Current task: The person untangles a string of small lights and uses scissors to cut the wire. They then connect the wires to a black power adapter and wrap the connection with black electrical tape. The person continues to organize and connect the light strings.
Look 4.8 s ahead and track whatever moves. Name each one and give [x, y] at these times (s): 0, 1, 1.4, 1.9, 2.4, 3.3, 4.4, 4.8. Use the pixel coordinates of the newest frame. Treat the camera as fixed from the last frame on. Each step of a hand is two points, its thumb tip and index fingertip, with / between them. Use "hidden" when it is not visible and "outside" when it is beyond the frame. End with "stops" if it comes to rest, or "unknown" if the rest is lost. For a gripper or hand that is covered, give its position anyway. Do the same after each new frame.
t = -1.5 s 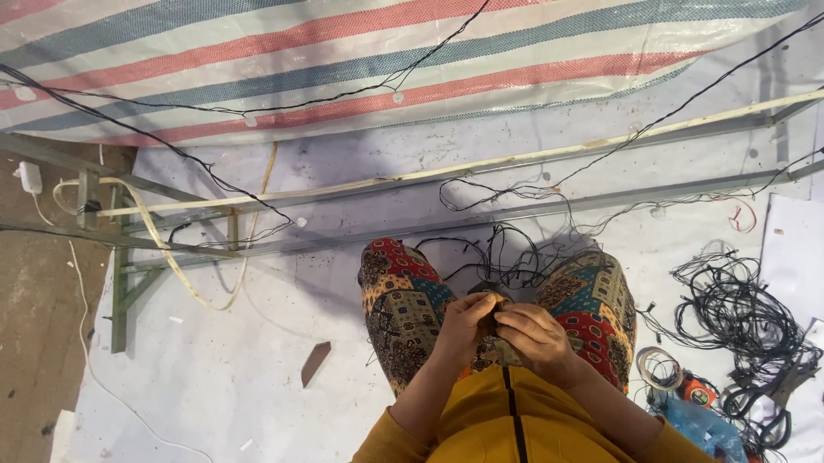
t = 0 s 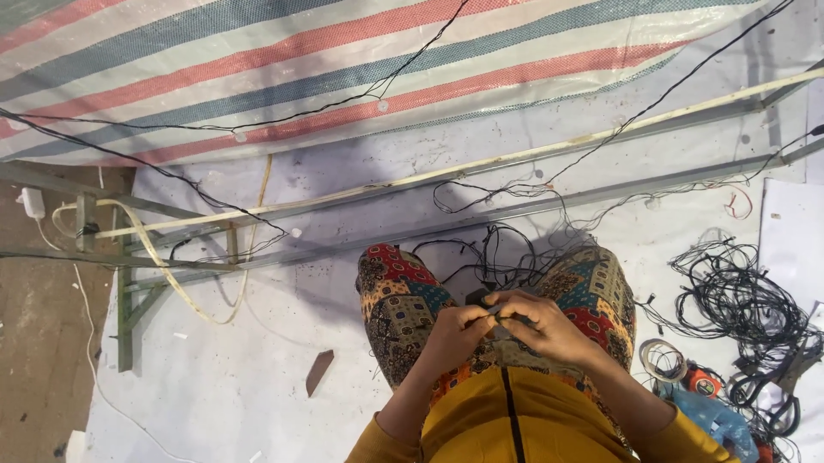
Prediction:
black electrical tape roll: [482, 300] [512, 299] [509, 305] [510, 341] [507, 344] [494, 316] [503, 326] [498, 316]
left hand: [488, 318]/[496, 324] [486, 315]/[490, 318] [485, 319]/[492, 322] [484, 314]/[489, 313] [480, 318]/[489, 312] [479, 313]/[487, 315] [493, 317]/[493, 305] [491, 316]/[491, 314]
right hand: [503, 318]/[501, 325] [504, 316]/[503, 320] [502, 317]/[503, 325] [494, 318]/[497, 323] [489, 320]/[497, 327] [491, 323]/[500, 295] [500, 311]/[505, 312] [507, 314]/[503, 316]

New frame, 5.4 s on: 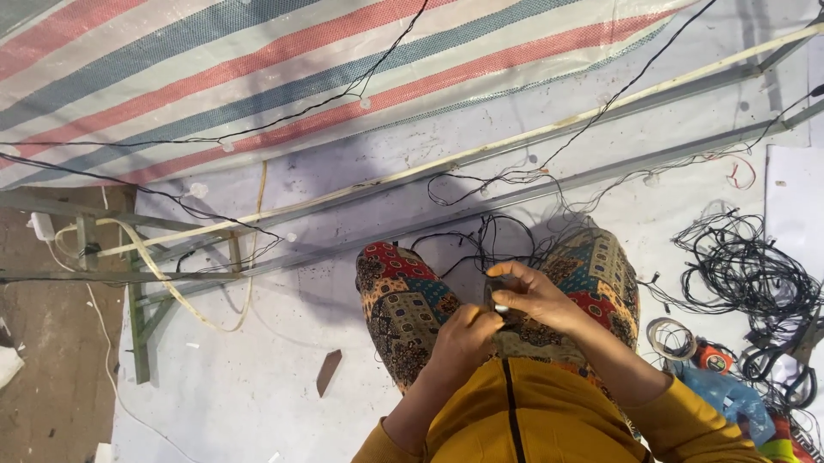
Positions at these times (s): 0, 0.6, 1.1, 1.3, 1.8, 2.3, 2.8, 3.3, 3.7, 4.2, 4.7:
black electrical tape roll: [498, 296] [498, 289] [499, 305] [501, 308] [494, 320] [499, 316] [495, 299] [497, 311] [502, 312] [511, 310] [513, 316]
left hand: [494, 326]/[496, 324] [490, 319]/[489, 315] [473, 300]/[475, 302] [475, 299]/[475, 293] [476, 305]/[481, 298] [488, 310]/[490, 300] [497, 317]/[494, 307] [490, 308]/[484, 310] [488, 309]/[488, 312] [498, 303]/[493, 304] [500, 309]/[491, 310]
right hand: [494, 300]/[485, 279] [498, 299]/[494, 271] [499, 334]/[505, 278] [507, 335]/[507, 287] [503, 363]/[510, 339] [510, 330]/[504, 305] [496, 329]/[497, 291] [496, 327]/[499, 301] [497, 327]/[498, 303] [500, 315]/[497, 299] [502, 317]/[498, 304]

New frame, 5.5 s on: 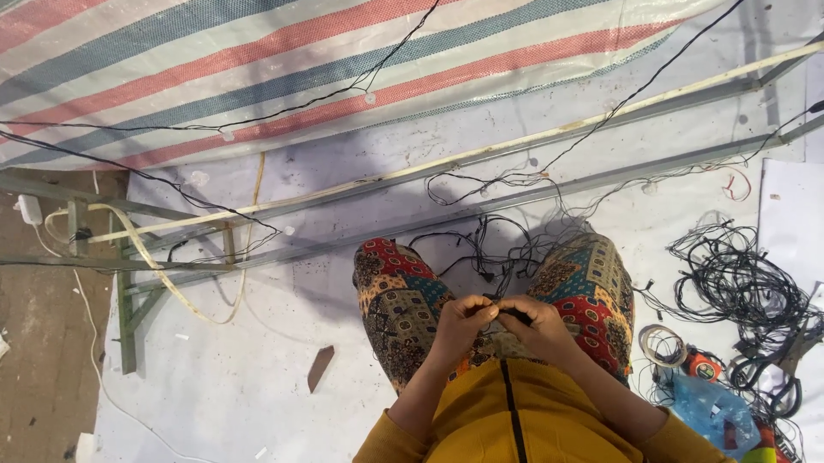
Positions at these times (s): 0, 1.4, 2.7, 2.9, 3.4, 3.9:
black light string wire with adapter: [489, 255] [490, 255] [506, 246] [506, 246] [506, 248] [500, 251]
left hand: [498, 306]/[494, 309] [491, 311]/[496, 321] [481, 307]/[481, 318] [477, 310]/[479, 319] [481, 299]/[479, 311] [474, 301]/[469, 310]

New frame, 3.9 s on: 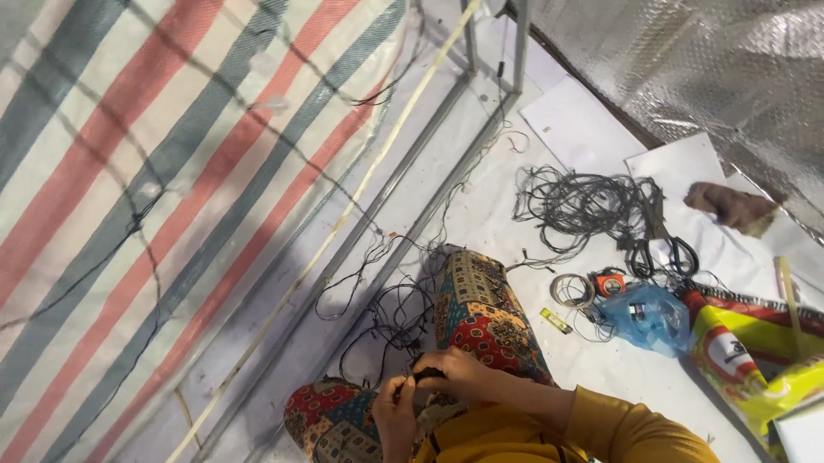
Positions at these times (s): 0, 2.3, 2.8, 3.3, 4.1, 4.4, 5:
black electrical tape roll: [430, 374] [410, 367] [406, 351] [402, 337] [377, 341] [372, 354] hidden
large black scissors: [657, 244] hidden [603, 262] [500, 320] [452, 379] [436, 384] [426, 383]
black light string wire with adapter: [391, 325] [393, 322] [387, 315] [373, 321] [380, 318] [376, 322] [373, 322]
left hand: [408, 379]/[413, 388] [394, 382]/[391, 380] [382, 369]/[386, 367] [376, 366]/[382, 366] [363, 376]/[367, 372] [361, 387]/[367, 385] [345, 403]/[352, 399]

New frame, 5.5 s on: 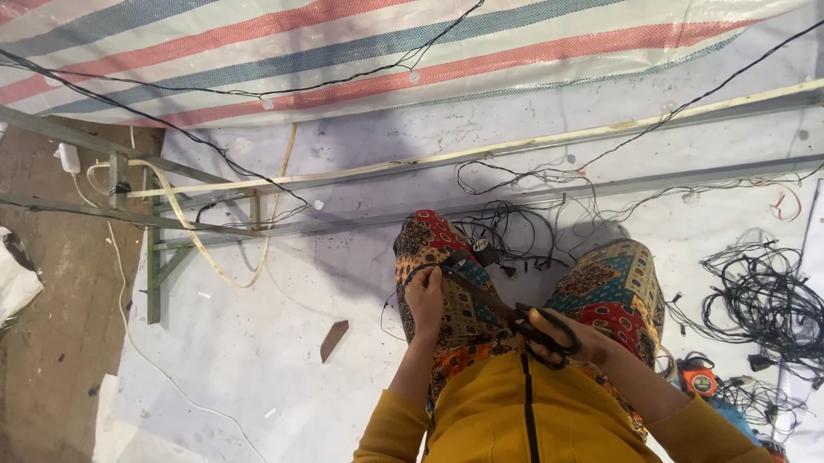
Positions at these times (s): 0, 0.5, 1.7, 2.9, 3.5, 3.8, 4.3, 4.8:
black electrical tape roll: hidden hidden hidden [552, 226] [552, 226] [552, 226] [531, 223] [532, 213]
large black scissors: [515, 318] [508, 315] [500, 315] [698, 364] [695, 395] hidden hidden hidden
black light string wire with adapter: [506, 237] [506, 237] [503, 238] [511, 233] [513, 239] [512, 231] [487, 220] [482, 217]
left hand: [431, 269]/[437, 271] [434, 270]/[441, 274] [432, 271]/[440, 276] [445, 276]/[447, 284] [454, 287]/[454, 286] [455, 291]/[456, 292] [437, 306]/[438, 309] [441, 304]/[441, 305]
right hand: [528, 307]/[539, 351] [519, 305]/[513, 341] [506, 305]/[521, 343] [692, 354]/[689, 378] [671, 386]/[690, 400] [619, 258]/[625, 255] [530, 251]/[536, 258] [529, 243]/[532, 244]

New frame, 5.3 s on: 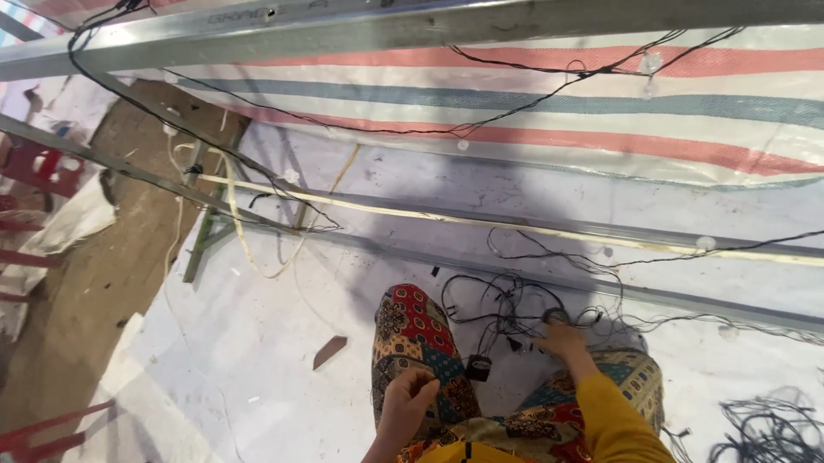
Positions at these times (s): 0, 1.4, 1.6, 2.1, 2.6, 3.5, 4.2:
black light string wire with adapter: [500, 309] [459, 360] [458, 361] [468, 359] stops
left hand: [435, 383]/[435, 386] [430, 401]/[437, 400] [432, 398]/[436, 391] [441, 385]/[444, 383] [448, 391]/[448, 383] [446, 404]/[449, 399] [441, 398]/[440, 415]
right hand: [533, 342]/[547, 336] [452, 408]/[436, 386] [455, 405]/[443, 391] [461, 400]/[452, 385] [467, 397]/[457, 383] [461, 408]/[455, 398] [467, 407]/[459, 399]

